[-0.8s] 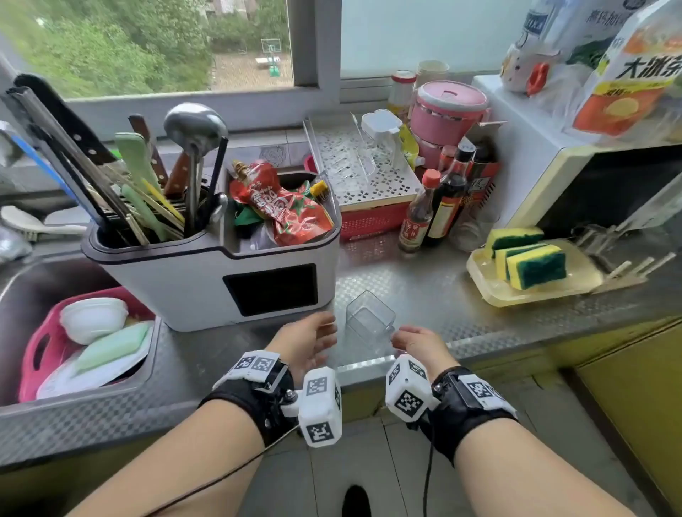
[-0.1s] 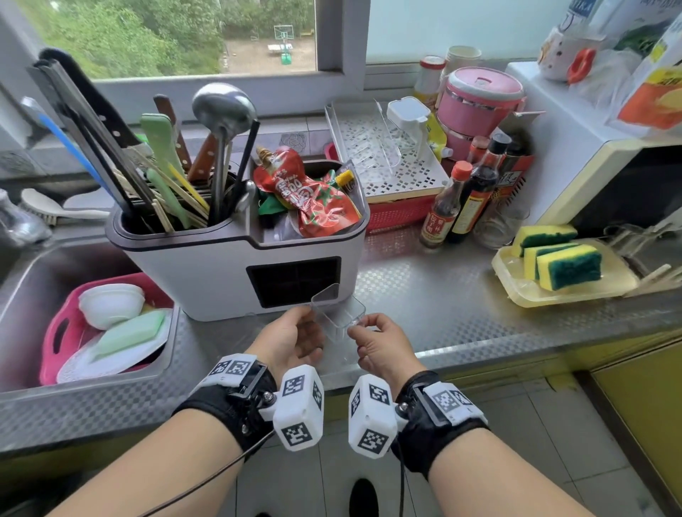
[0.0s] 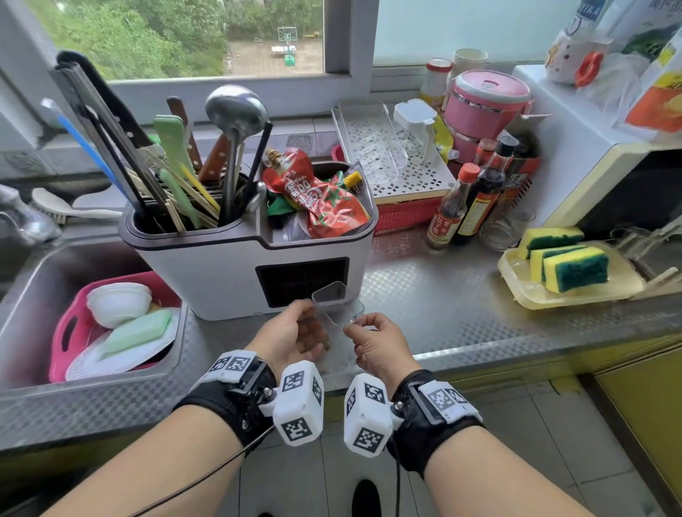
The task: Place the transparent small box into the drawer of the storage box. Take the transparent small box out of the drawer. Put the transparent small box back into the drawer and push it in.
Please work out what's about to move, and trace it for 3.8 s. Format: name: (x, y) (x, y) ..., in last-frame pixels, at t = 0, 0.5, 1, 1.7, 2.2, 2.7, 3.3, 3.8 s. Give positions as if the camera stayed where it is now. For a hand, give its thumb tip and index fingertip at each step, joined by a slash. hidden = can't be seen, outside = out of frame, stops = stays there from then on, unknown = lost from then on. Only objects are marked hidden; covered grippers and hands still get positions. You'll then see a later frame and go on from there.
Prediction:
small transparent plastic box: (337, 306) (326, 294) (322, 281) stops
small transparent plastic box: hidden hidden (249, 341) (265, 350) (285, 304) (286, 291) (281, 279) (282, 278)
left hand: (313, 302)/(323, 311) (297, 282)/(315, 293) (241, 293)/(252, 295) (250, 340)/(249, 349) (273, 310)/(274, 313) (272, 285)/(275, 299) (219, 270)/(220, 285) (167, 227)/(184, 253)
right hand: (345, 330)/(355, 327) (325, 314)/(334, 313) (320, 295)/(321, 288) (278, 350)/(275, 352) (293, 306)/(296, 307) (285, 309)/(289, 316) (295, 279)/(292, 277) (350, 221)/(360, 234)

